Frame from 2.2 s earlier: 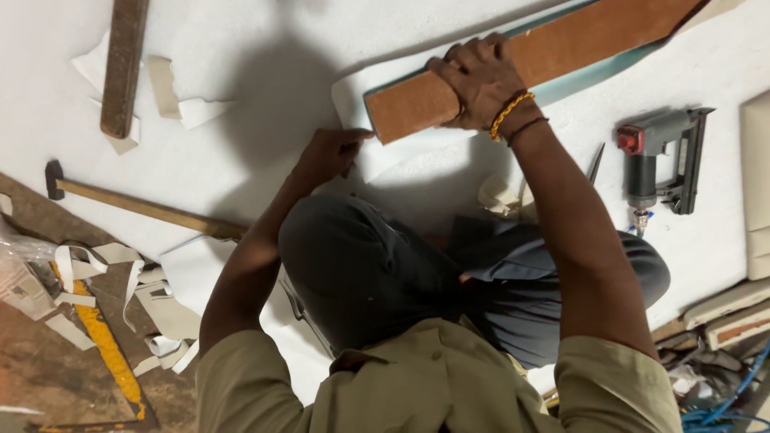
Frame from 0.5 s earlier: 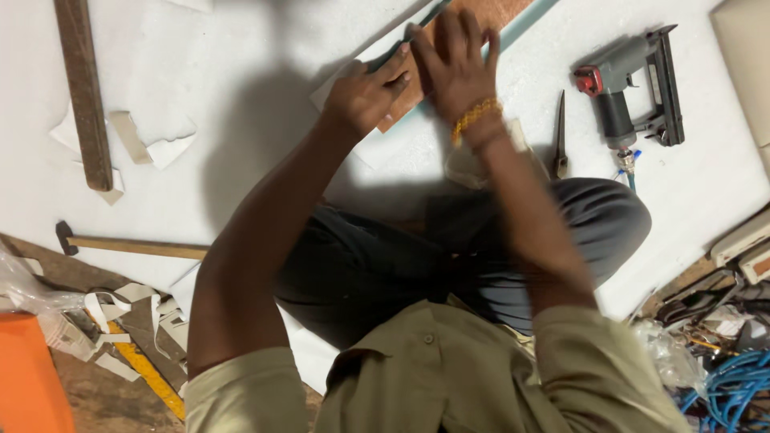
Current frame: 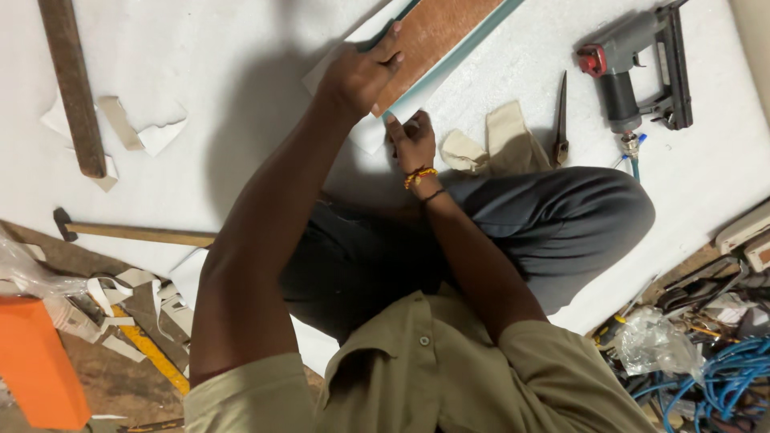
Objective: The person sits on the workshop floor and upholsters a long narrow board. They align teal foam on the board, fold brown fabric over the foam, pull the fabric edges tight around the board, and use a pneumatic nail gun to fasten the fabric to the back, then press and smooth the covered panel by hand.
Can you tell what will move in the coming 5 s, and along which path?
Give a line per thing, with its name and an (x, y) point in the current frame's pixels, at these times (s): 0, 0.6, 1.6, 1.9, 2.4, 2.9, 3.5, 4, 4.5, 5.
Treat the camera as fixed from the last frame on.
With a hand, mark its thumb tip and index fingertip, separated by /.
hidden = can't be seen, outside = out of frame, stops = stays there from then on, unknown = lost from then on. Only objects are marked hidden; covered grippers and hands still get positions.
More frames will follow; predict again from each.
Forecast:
long narrow wooden board with teal foam and beige fabric cover: (455, 18) (441, 34) (447, 9) (438, 25) outside outside outside outside outside outside
grey and red pneumatic nail gun: (632, 66) (632, 66) (632, 66) (632, 66) (643, 53) (463, 125) (419, 129) (594, 77) (613, 93) (613, 93)
left hand: (398, 61)/(386, 64) (401, 68)/(397, 58) (396, 104)/(398, 54) (393, 98)/(404, 53) (405, 76)/(405, 30) (410, 64)/(408, 10) (421, 47)/(417, 11) (415, 66)/(409, 13) (435, 77)/(433, 41) (396, 63)/(382, 43)
right hand: (388, 117)/(400, 129) (385, 119)/(391, 139) (373, 119)/(375, 111) (495, 109)/(506, 105) (613, 92)/(638, 68) (499, 138)/(490, 104) (456, 140)/(453, 112) (602, 108)/(615, 74) (494, 86)/(484, 55) (420, 112)/(422, 39)

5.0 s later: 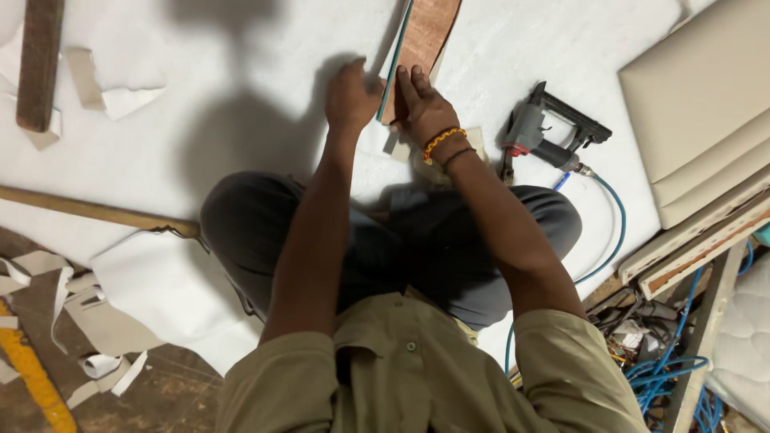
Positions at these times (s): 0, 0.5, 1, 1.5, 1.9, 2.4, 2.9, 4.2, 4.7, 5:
long narrow wooden board with teal foam and beige fabric cover: (431, 22) (420, 61) (415, 69) (415, 71) (416, 62) (425, 44) (431, 32) outside outside outside
grey and red pneumatic nail gun: (550, 130) (550, 130) (550, 130) (550, 130) (550, 130) (550, 125) (472, 127) (566, 101) (557, 110) (562, 112)
left hand: (379, 83)/(368, 65) (373, 116)/(364, 114) (378, 125)/(379, 124) (390, 145)/(392, 124) (398, 142)/(395, 122) (404, 142)/(400, 123) (409, 141)/(406, 117) (409, 130)/(406, 104) (405, 94)/(388, 86) (405, 108)/(392, 100)
right hand: (393, 131)/(404, 68) (398, 127)/(405, 75) (397, 125)/(403, 77) (401, 115)/(402, 77) (427, 120)/(428, 76) (537, 162)/(552, 144) (494, 146)/(493, 118) (558, 127)/(577, 102) (527, 128)/(535, 118) (501, 132)/(509, 121)

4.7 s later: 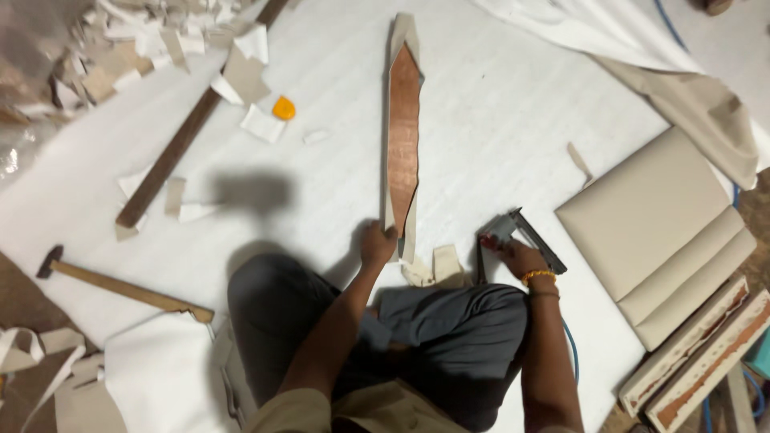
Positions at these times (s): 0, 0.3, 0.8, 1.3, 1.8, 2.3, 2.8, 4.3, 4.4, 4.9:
long narrow wooden board with teal foam and beige fabric cover: (403, 138) (400, 144) (390, 187) (397, 169) (389, 172) (368, 186) (355, 218) (361, 218) (365, 221) (370, 219)
left hand: (398, 224)/(385, 219) (397, 233)/(388, 229) (381, 282)/(378, 272) (339, 250)/(327, 242) (355, 237)/(337, 228) (308, 218)/(302, 211) (288, 242)/(285, 234) (362, 224)/(378, 201) (371, 227)/(371, 203) (372, 227)/(390, 205)
right hand: (497, 255)/(503, 249) (476, 256)/(482, 250) (379, 222)/(389, 217) (367, 226)/(373, 230) (349, 229)/(354, 234) (331, 235)/(339, 241) (362, 209)/(371, 199) (388, 229)/(392, 222) (390, 237)/(394, 240) (366, 222)/(370, 242)

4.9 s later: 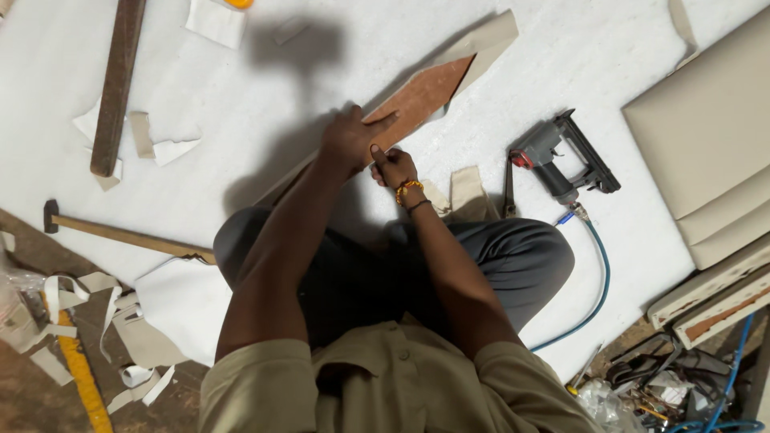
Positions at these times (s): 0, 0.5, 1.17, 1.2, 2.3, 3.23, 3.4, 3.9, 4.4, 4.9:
long narrow wooden board with teal foam and beige fabric cover: (373, 135) (375, 126) (374, 116) (374, 116) (366, 121) (367, 116) stops
left hand: (376, 145)/(395, 115) (384, 124)/(373, 107) (355, 143)/(395, 101) (356, 143)/(395, 100) (361, 100)/(351, 103) (354, 95)/(349, 92) (355, 90)/(349, 87) (357, 96)/(351, 94) (352, 96)/(349, 95) (359, 85)/(352, 87)
right hand: (369, 140)/(376, 161) (368, 136)/(373, 155) (371, 134)/(380, 152) (374, 135)/(384, 147) (341, 142)/(368, 82) (352, 120)/(367, 94) (347, 135)/(375, 82) (346, 140)/(374, 92) stops

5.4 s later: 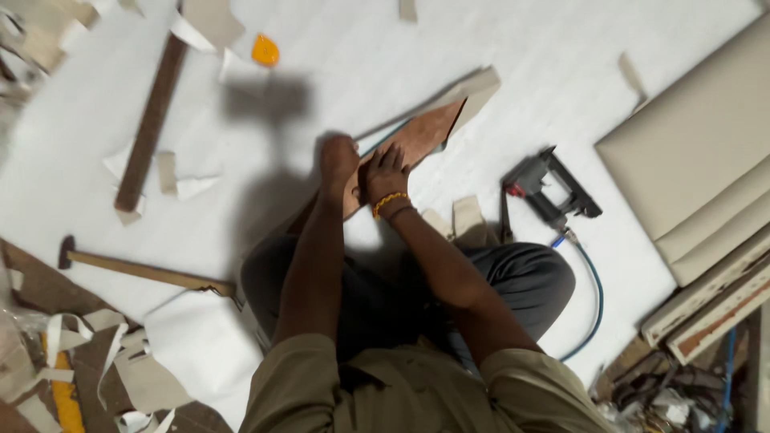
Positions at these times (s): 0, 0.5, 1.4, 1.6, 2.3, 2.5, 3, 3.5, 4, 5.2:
long narrow wooden board with teal foam and beige fabric cover: (375, 165) (382, 169) (372, 181) (370, 182) (368, 183) (368, 182) (369, 180) (370, 182) (369, 179) (375, 167)
grey and red pneumatic nail gun: (547, 189) (547, 189) (547, 189) (541, 186) (531, 154) (431, 152) (397, 167) (497, 138) (554, 187) (554, 193)
left hand: (357, 139)/(355, 144) (364, 158)/(365, 159) (400, 197)/(371, 172) (390, 203)/(371, 173) (380, 189)/(378, 166) (379, 188)/(378, 166) (385, 189)/(387, 180) (383, 188)/(379, 166) (391, 190)/(376, 168) (376, 185)/(372, 177)
right hand: (354, 188)/(382, 145) (365, 187)/(386, 150) (461, 172)/(461, 169) (548, 187)/(567, 176) (529, 174)/(539, 153) (446, 169)/(443, 149) (409, 178)/(415, 171) (501, 165)/(516, 138) (539, 212)/(557, 190) (395, 250)/(400, 234)

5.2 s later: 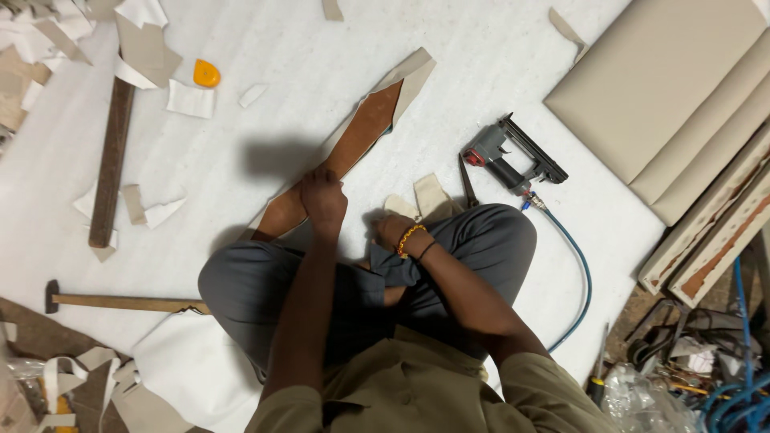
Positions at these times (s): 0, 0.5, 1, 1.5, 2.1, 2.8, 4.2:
long narrow wooden board with teal foam and beige fabric cover: (331, 162) (314, 144) (317, 145) (342, 120) (366, 118) (303, 140) (361, 255)
left hand: (336, 180)/(329, 173) (296, 147)/(294, 147) (302, 145)/(299, 150) (311, 134)/(310, 136) (339, 115)/(349, 123) (330, 155)/(358, 151) (334, 210)/(367, 220)
right hand: (372, 243)/(375, 227) (367, 244)/(371, 232) (366, 243)/(369, 233) (362, 209)/(365, 187) (387, 172)/(383, 146) (382, 190)/(382, 147) (382, 244)/(386, 224)

